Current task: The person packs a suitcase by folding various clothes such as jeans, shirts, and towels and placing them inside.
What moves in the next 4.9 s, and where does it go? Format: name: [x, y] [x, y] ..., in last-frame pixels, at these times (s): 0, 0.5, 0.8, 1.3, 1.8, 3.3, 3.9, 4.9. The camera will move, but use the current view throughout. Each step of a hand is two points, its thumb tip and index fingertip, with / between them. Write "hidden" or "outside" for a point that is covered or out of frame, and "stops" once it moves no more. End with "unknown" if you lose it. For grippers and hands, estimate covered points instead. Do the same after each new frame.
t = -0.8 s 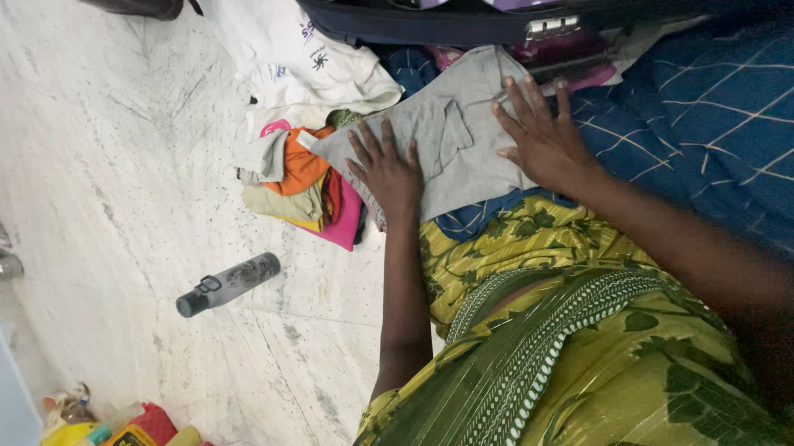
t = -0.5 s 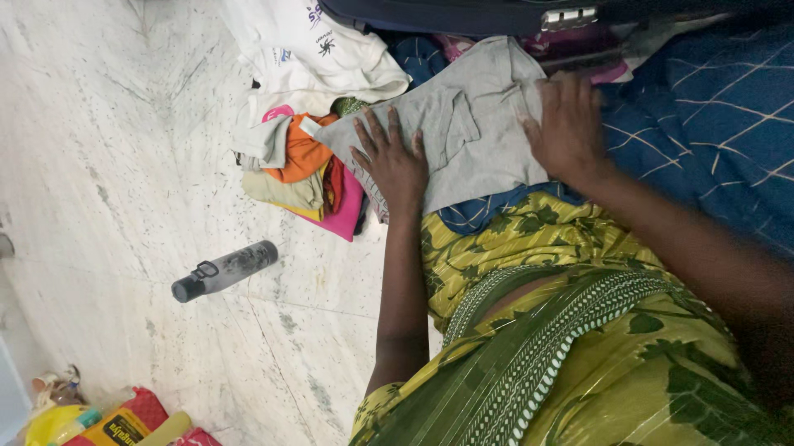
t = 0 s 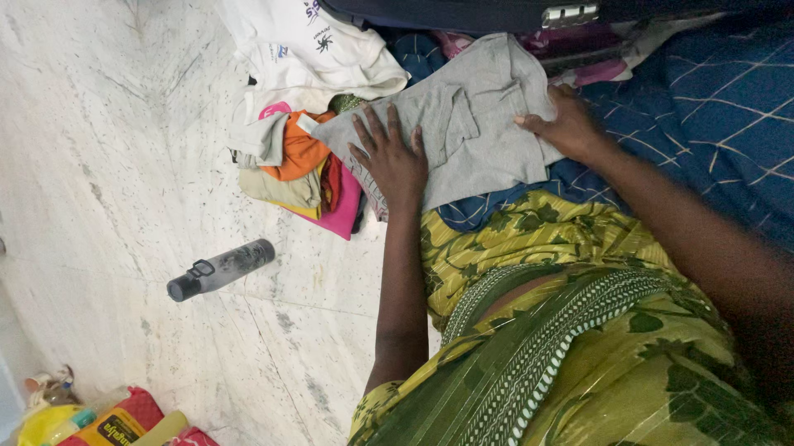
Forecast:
grey printed T-shirt: [449, 126] [449, 125] [446, 126] [449, 136] [381, 143] [397, 144] [398, 142] [390, 146]
left hand: [418, 129]/[389, 105] [418, 127]/[391, 104] [421, 128]/[390, 102] [467, 120]/[441, 88] [351, 151]/[378, 119] [323, 102]/[305, 98] [382, 115]/[373, 88] [339, 112]/[335, 88]
right hand: [518, 122]/[545, 95] [504, 129]/[522, 83] [491, 136]/[486, 109] [498, 121]/[490, 84] [352, 239]/[328, 178] [425, 219]/[392, 207] [414, 221]/[389, 202] [416, 224]/[386, 205]

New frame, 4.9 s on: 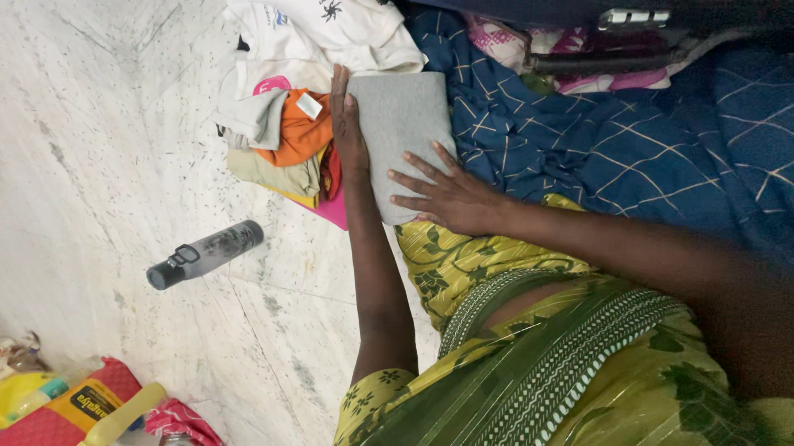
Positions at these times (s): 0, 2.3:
left hand: [348, 96]/[345, 69] [463, 107]/[478, 99]

